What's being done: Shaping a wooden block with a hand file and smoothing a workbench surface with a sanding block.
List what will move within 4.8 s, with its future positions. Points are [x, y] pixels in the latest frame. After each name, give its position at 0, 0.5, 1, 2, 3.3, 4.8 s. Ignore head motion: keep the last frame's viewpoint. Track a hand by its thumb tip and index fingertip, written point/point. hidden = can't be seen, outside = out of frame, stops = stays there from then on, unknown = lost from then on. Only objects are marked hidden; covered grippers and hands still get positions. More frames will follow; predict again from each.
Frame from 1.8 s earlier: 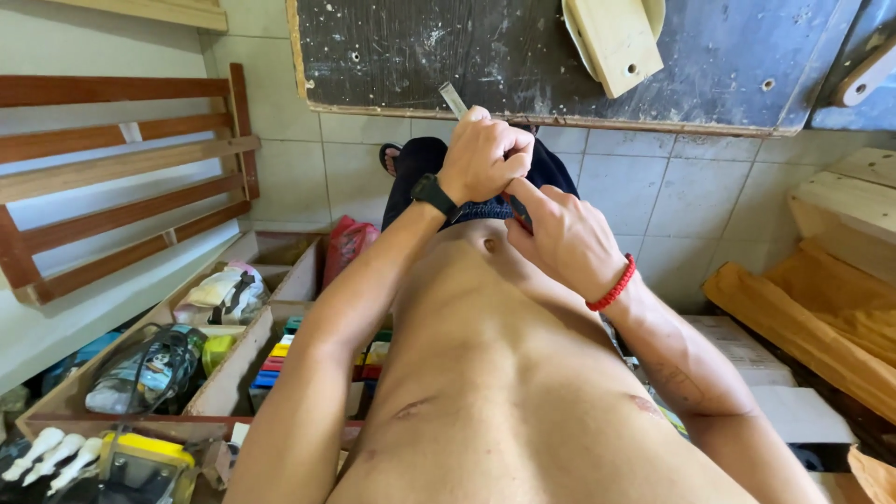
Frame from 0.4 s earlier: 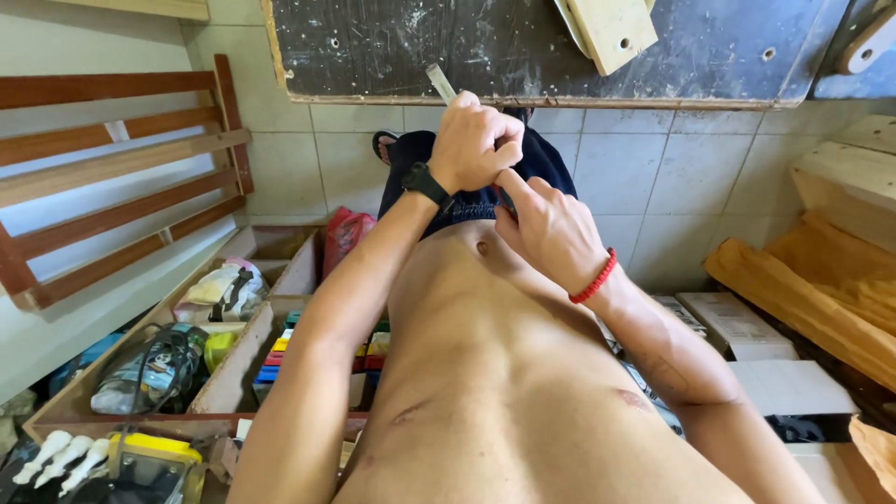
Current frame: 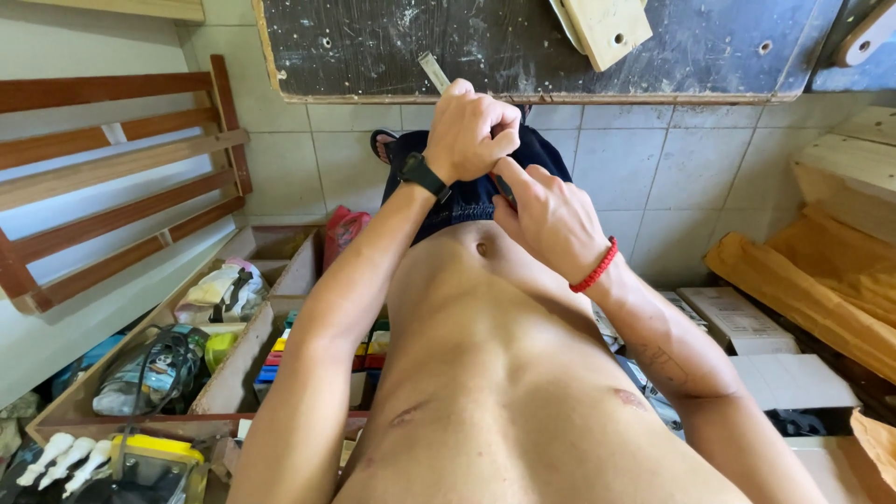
chisel with red and black handle: [470, 132] [503, 146] [505, 138] [515, 141] [522, 137] [519, 131]
left hand: [513, 135]/[494, 144] [553, 157]/[529, 165] [554, 152]/[529, 160] [572, 158]/[545, 163] [572, 150]/[551, 156] [571, 140]/[546, 152]
right hand: [504, 198]/[505, 183] [522, 220]/[526, 199] [521, 216]/[529, 194] [539, 217]/[543, 200] [541, 212]/[545, 195] [535, 204]/[537, 187]

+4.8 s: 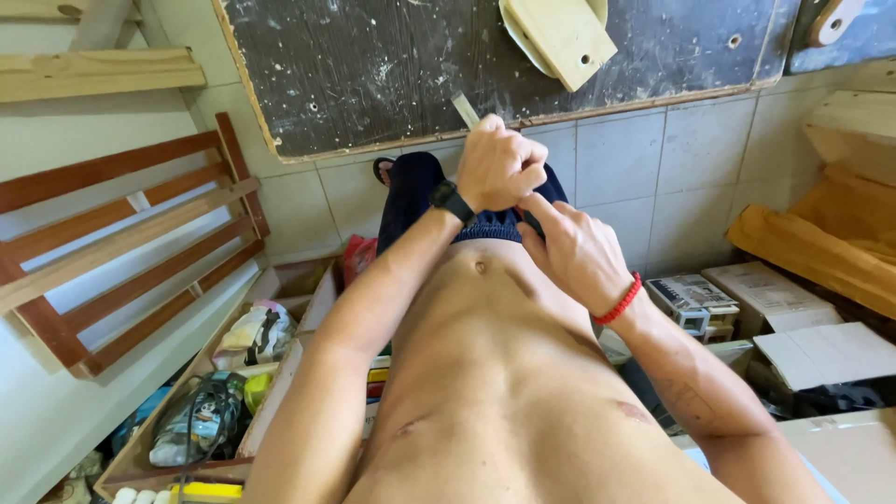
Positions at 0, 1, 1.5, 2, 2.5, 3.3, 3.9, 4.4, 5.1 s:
chisel with red and black handle: [498, 165] [503, 161] [506, 165] [495, 136] [499, 142] [492, 140] stops
left hand: [550, 166]/[528, 179] [554, 162]/[531, 175] [553, 165]/[534, 177] [539, 139]/[515, 149] [550, 140]/[525, 158] [546, 139]/[522, 154] [540, 138]/[517, 152] [526, 139]/[506, 155] [540, 141]/[516, 157]
right hand: [523, 232]/[523, 216] [529, 229]/[530, 211] [531, 232]/[532, 213] [522, 201]/[525, 186] [523, 211]/[526, 192] [519, 211]/[521, 189] stops

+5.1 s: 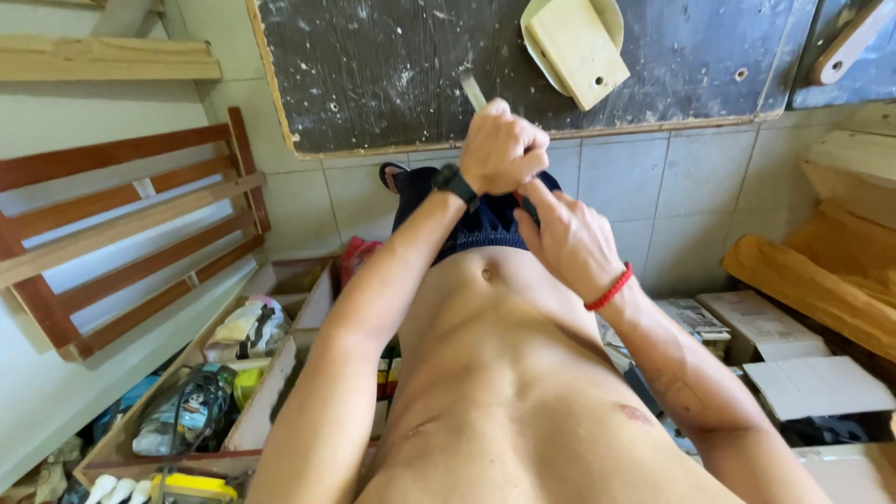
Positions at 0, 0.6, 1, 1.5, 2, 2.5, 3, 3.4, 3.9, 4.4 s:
chisel with red and black handle: [500, 147] [595, 122] [738, 75] [732, 47] [645, 88] [575, 166] [621, 189] [633, 162] [629, 147] [628, 152]
left hand: [551, 152]/[526, 166] [554, 161]/[575, 102] [271, 82]/[200, 85] [202, 57]/[156, 59] [342, 165]/[310, 143] [507, 174]/[509, 136] [666, 207]/[679, 177] [685, 177]/[639, 168] [684, 156]/[637, 151] [680, 170]/[637, 159]
right hand: [521, 218]/[524, 196] [600, 177]/[605, 133] [724, 135]/[745, 93] [707, 106]/[742, 70] [633, 164]/[660, 109] [595, 230]/[601, 176] [662, 242]/[653, 201] [685, 199]/[662, 169] [683, 181]/[661, 155] [679, 193]/[657, 163]

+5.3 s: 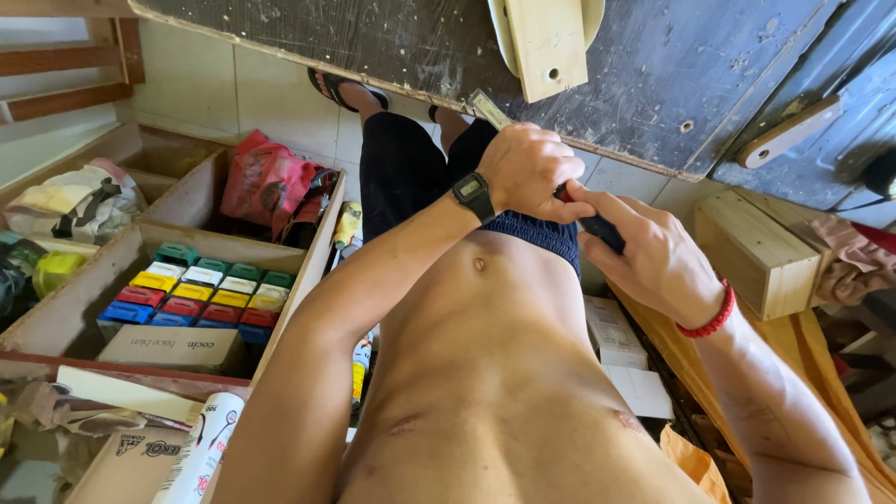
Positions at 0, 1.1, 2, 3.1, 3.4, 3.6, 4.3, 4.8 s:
chisel with red and black handle: [547, 172] [534, 168] [541, 161] [541, 151] [539, 152] [528, 148] [545, 155] [534, 152]
left hand: [594, 206]/[555, 180] [584, 203]/[540, 179] [595, 190]/[549, 171] [600, 179]/[550, 160] [598, 179]/[548, 162] [586, 173]/[535, 157] [600, 178]/[553, 164] [591, 178]/[543, 161]
right hand: [583, 239]/[573, 203] [581, 229]/[563, 185] [597, 213]/[569, 170] [597, 200]/[572, 160] [595, 201]/[570, 162] [581, 198]/[557, 159] [603, 202]/[575, 164] [590, 200]/[564, 159]

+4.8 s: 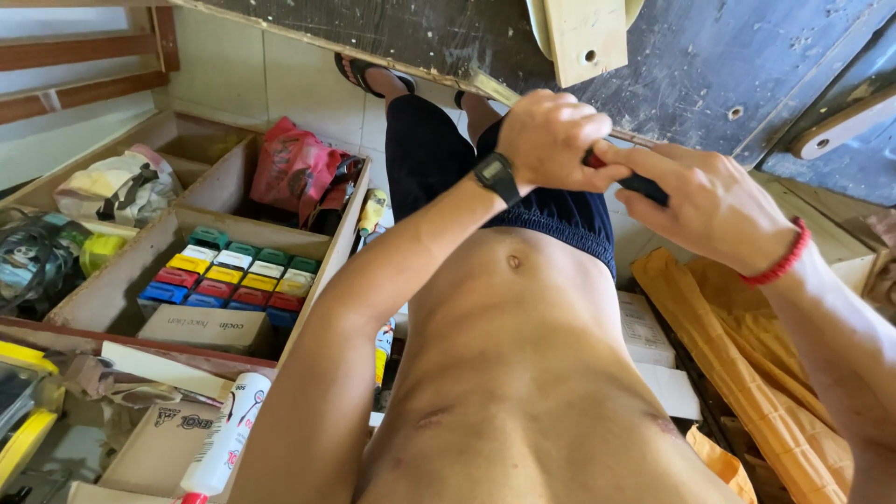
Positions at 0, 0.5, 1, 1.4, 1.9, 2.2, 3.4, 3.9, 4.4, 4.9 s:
chisel with red and black handle: [570, 140] [559, 140] [549, 145] [559, 155] [549, 143] [546, 138] [550, 162] [540, 163] [532, 172] [542, 172]
left hand: [631, 169]/[579, 150] [617, 174]/[571, 149] [605, 186]/[563, 155] [608, 196]/[568, 166] [603, 186]/[564, 155] [605, 186]/[567, 155] [585, 205]/[564, 174] [570, 212]/[549, 175] [556, 223]/[540, 185] [571, 220]/[546, 187]
right hand: [628, 192]/[602, 148] [607, 199]/[589, 158] [589, 213]/[576, 165] [597, 222]/[584, 174] [587, 213]/[573, 172] [589, 214]/[579, 167] [568, 235]/[568, 196] [551, 235]/[556, 193] [536, 239]/[541, 206] [550, 241]/[552, 211]

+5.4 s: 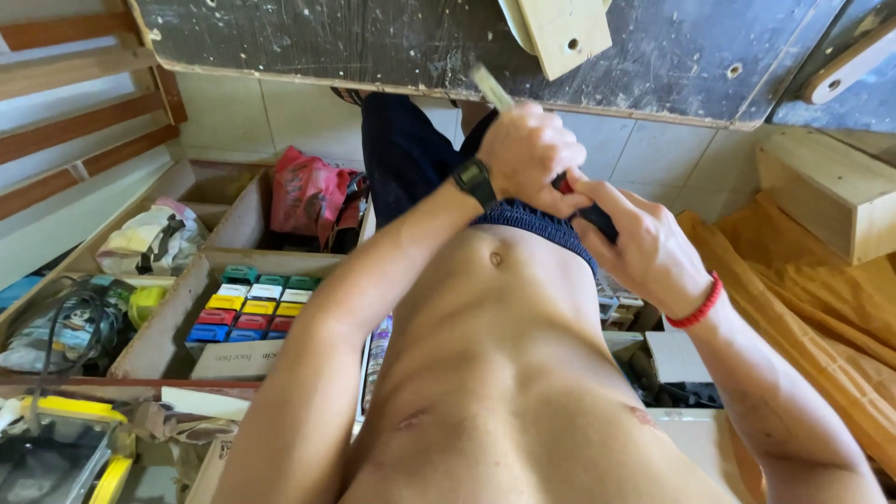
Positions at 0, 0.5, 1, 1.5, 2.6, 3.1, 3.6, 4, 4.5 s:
chisel with red and black handle: [547, 157] [541, 135] [550, 122] [572, 91] [567, 89] [559, 96] [503, 157] [334, 197] [242, 203]
pale wooden block with a hole: [566, 34] [566, 34] [566, 34] [566, 34] [566, 34] [566, 34] [566, 34] outside [558, 33]
round cream dish: [518, 24] [518, 24] [518, 24] [518, 24] [518, 24] [518, 24] [518, 24] outside [498, 32]
left hand: [589, 199]/[560, 168] [597, 161]/[555, 144] [614, 141]/[563, 135] [638, 92]/[579, 92] [627, 89]/[576, 92] [616, 100]/[567, 101] [552, 183]/[502, 158] [357, 199]/[315, 207] [260, 209]/[232, 210]
right hand: [575, 227]/[570, 196] [588, 195]/[573, 158] [609, 169]/[584, 131] [649, 123]/[619, 90] [645, 129]/[616, 89] [631, 139]/[603, 98] [581, 88]/[594, 22] [518, 42]/outside [516, 76]/[530, 43]

